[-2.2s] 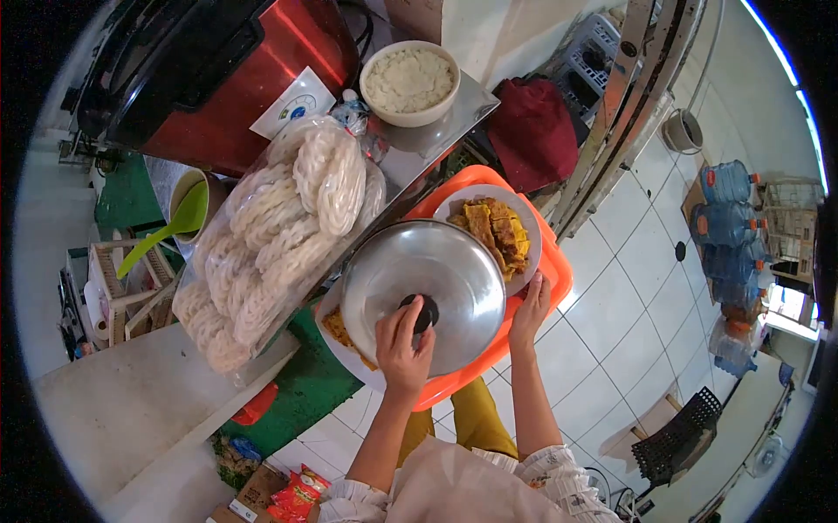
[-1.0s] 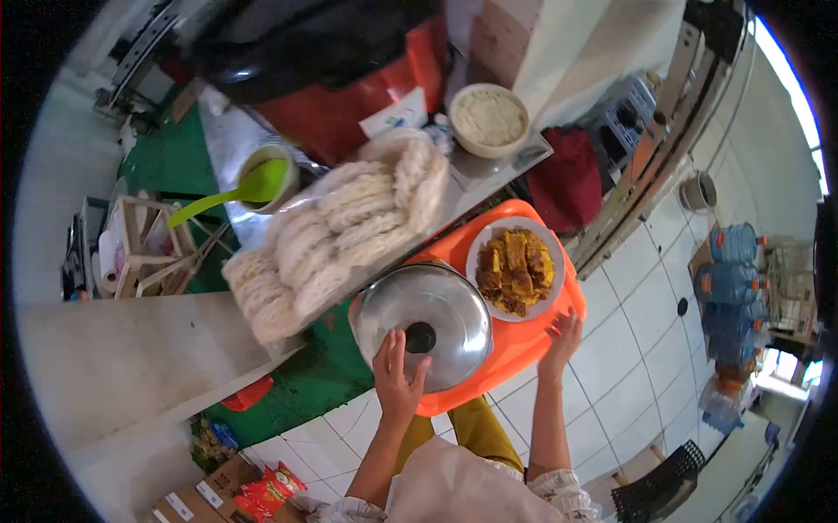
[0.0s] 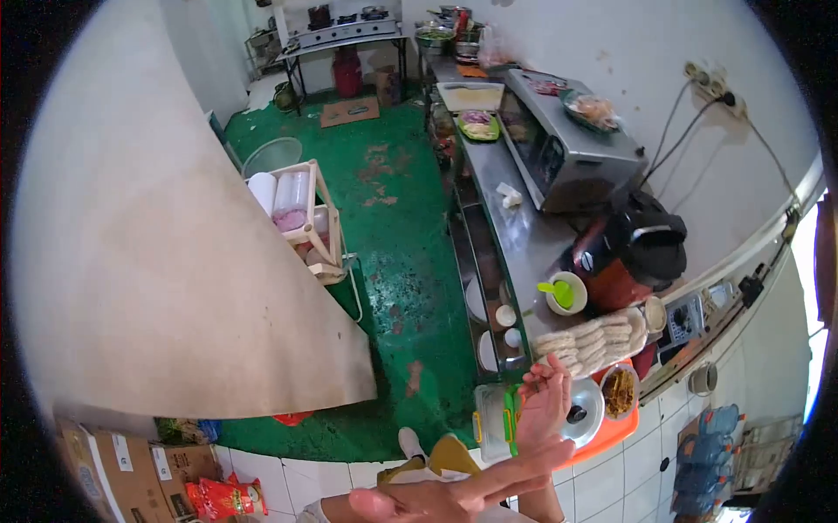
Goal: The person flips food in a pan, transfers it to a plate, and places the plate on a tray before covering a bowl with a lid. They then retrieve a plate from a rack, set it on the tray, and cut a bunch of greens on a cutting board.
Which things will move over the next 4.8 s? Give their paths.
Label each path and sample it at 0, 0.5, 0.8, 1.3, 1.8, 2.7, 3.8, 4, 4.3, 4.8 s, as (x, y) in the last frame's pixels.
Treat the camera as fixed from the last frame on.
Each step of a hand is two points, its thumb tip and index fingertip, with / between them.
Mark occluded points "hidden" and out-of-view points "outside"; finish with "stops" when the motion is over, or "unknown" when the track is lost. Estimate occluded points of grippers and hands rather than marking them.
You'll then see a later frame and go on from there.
large white plate: hidden (233, 209) (233, 209) (233, 209) (234, 202) (405, 98) (624, 352) (614, 388) (584, 440) (586, 438)
left hand: (354, 469)/outside (358, 149)/(427, 134) (344, 75)/(383, 58) (250, 186)/(234, 181) (244, 191)/(239, 186) (375, 110)/(374, 95) (630, 295)/(623, 315) (627, 335)/(617, 354) (599, 402)/(590, 411) (593, 418)/(585, 416)
right hand: (563, 370)/(553, 354) (497, 206)/(486, 204) (456, 121)/(449, 123) (417, 116)/(415, 121) (375, 103)/(374, 109) (434, 88)/(440, 94) (673, 339)/(691, 325) (658, 377)/(673, 365) (639, 432)/(647, 424) (639, 401)/(646, 398)

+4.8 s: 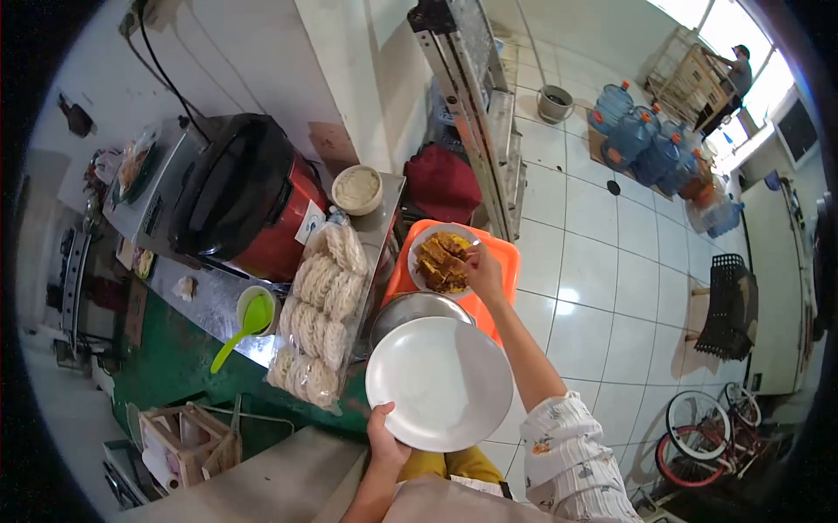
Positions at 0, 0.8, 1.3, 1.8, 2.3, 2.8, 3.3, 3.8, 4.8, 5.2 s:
steel pot lid with black knob: (419, 314) (419, 314) (419, 314) (419, 314) (419, 331) (410, 347) (416, 342) (420, 346) (426, 353) (426, 353)
large white plate: (439, 383) (477, 262) (451, 256) (462, 241) (460, 244) (449, 253) stops
left hand: (389, 401)/(400, 382) (384, 274)/(394, 270) (397, 248)/(395, 259) (411, 280)/(400, 271) (424, 343)/(417, 322) (411, 357)/(410, 339) (417, 349)/(415, 328) (425, 347)/(423, 329) (424, 386)/(400, 371) (341, 461)/(316, 453)
right hand: (467, 260)/(470, 246) (507, 298)/(515, 282) (491, 260)/(492, 252) (501, 249)/(505, 243) (499, 253)/(508, 245) (489, 259)/(492, 254) (487, 262)/(490, 258) (491, 261)/(490, 259) (519, 282)/(523, 278) (548, 306)/(547, 296)

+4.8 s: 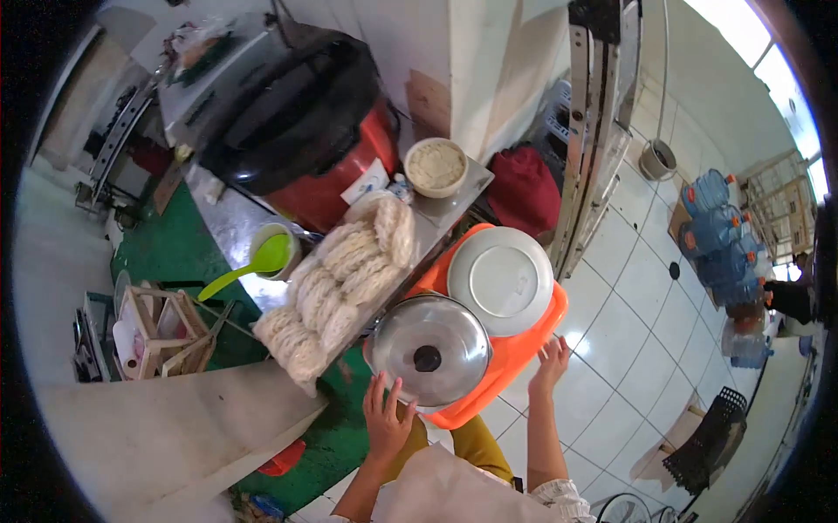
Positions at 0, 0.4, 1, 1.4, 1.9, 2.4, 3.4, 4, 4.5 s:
crumpled white tissue: (213, 191) (213, 191) (213, 191) (213, 191) (223, 180) (134, 167) (218, 74) (216, 69) (233, 62)
stained white cutting board: hidden (188, 109) (188, 109) (188, 109) (188, 109) (188, 109) (188, 109) (188, 109) (203, 95)
left hand: (414, 401)/(398, 378) (299, 435)/(277, 418) (166, 309)/(177, 299) (151, 263)/(161, 254) (153, 207)/(162, 202) (135, 168)/(137, 166) (171, 112)/(173, 105) (171, 111)/(173, 109) (174, 107)/(175, 101)
right hand: (556, 337)/(560, 333) (574, 389)/(578, 377) (198, 394)/(205, 372) (134, 228)/(132, 217) (219, 194)/(220, 184) (133, 169)/(135, 159) (217, 73)/(221, 71) (216, 70)/(218, 66) (234, 59)/(237, 58)

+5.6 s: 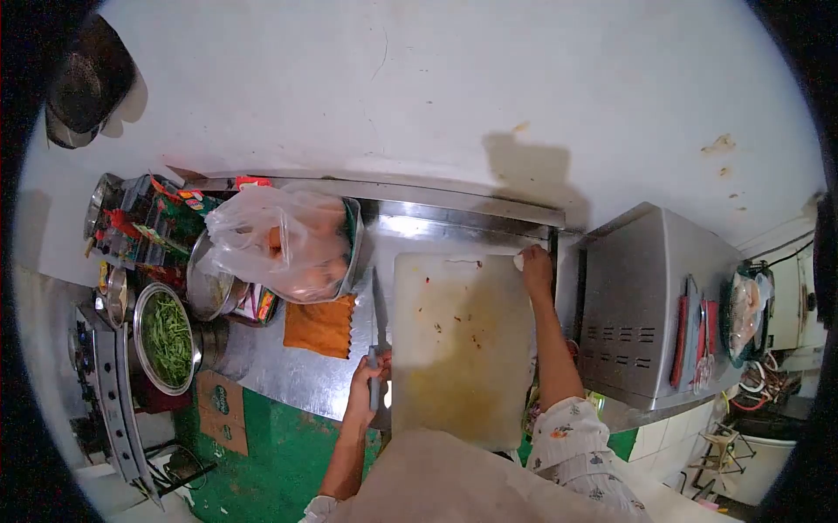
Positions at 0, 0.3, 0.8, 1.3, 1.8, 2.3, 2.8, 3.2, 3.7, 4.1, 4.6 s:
crumpled white tissue: (520, 261) (526, 262) (519, 263) (486, 243) (495, 272) (504, 301) (511, 327) (518, 309) (541, 297) (540, 272) (472, 284)
grey kitchen knife: (377, 337) (373, 335) (371, 346) (350, 349) (334, 359) (334, 358) (337, 360) (345, 355) (382, 312) (383, 277) (391, 290)
stained white cutting board: (462, 346) (462, 345) (449, 350) (443, 352) (432, 355) (434, 357) (434, 360) (438, 360) (465, 344) (467, 326) (470, 328)
left hand: (378, 367)/(384, 352) (376, 367)/(384, 356) (388, 372)/(390, 364) (381, 380)/(379, 375) (371, 390)/(367, 384) (367, 388)/(364, 383) (366, 387)/(366, 381) (374, 379)/(372, 374) (401, 340)/(405, 335) (402, 309)/(404, 304) (407, 325)/(398, 304)
right hand: (524, 247)/(525, 250) (528, 248)/(523, 250) (524, 248)/(519, 249) (487, 239)/(483, 228) (477, 258)/(470, 257) (519, 319)/(508, 317) (516, 332)/(512, 321) (525, 304)/(523, 292) (542, 294)/(543, 282) (538, 273)/(540, 260) (479, 284)/(471, 273)

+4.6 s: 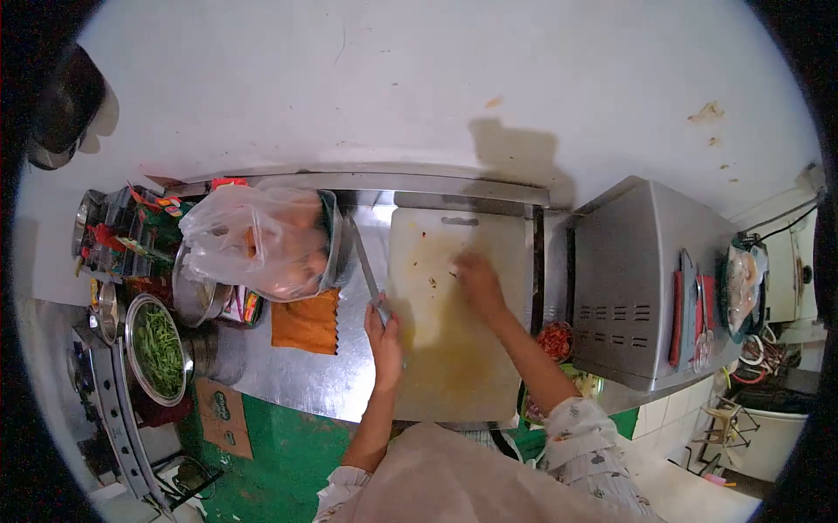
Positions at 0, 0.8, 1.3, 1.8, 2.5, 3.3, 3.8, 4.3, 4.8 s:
crumpled white tissue: (456, 269) (406, 213) (426, 260) (424, 301) (368, 239) (450, 289) (428, 340) (453, 339) (446, 292)
grey kitchen knife: (372, 281) (362, 334) (365, 332) (369, 330) (350, 348) (342, 358) (358, 358) stops
left hand: (391, 317)/(380, 295) (382, 378)/(373, 351) (384, 376)/(376, 351) (386, 378)/(377, 352) (374, 390)/(364, 366) (367, 404)/(357, 378) (377, 405)/(377, 386) (378, 406)/(380, 393) (378, 407)/(376, 386)
right hand: (463, 269)/(455, 258) (420, 221)/(407, 209) (442, 271)/(425, 258) (434, 304)/(420, 294) (380, 249)/(365, 237) (458, 299)/(449, 286) (443, 338)/(436, 327) (465, 338)/(459, 325) (453, 296)/(446, 283)

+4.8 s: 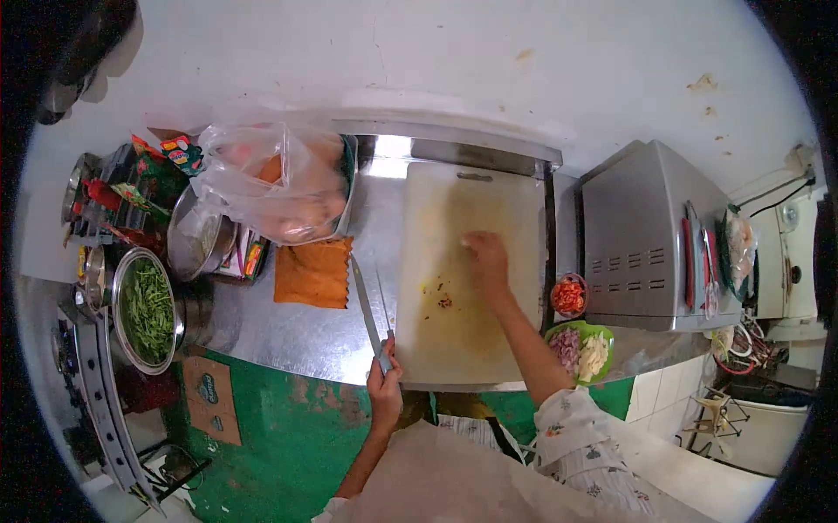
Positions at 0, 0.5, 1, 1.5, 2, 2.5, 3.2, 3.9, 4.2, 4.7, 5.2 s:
crumpled white tissue: (466, 242) (427, 253) (438, 268) (446, 297) (504, 289) (477, 307) (436, 305) (439, 310) (447, 310) (427, 306) (382, 310)
grey kitchen knife: (369, 316) (368, 319) (370, 317) (385, 296) (471, 238) (455, 242) stops
left hand: (394, 366)/(392, 342) (394, 366)/(388, 340) (395, 366)/(394, 359) (393, 351)/(386, 338) (441, 257)/(438, 234) (391, 289)/(395, 269) (390, 327)/(390, 315) (394, 333)/(392, 330) (395, 344)/(393, 340) (393, 350)/(392, 346) (368, 355)/(368, 352)
right hand: (472, 247)/(466, 232) (439, 263)/(426, 248) (448, 279)/(435, 267) (462, 298)/(450, 285) (505, 299)/(505, 283) (476, 315)/(474, 299) (429, 317)/(429, 305) (440, 319)/(436, 307) (441, 308)/(442, 301) (428, 311)/(425, 304) (385, 322)/(382, 312)

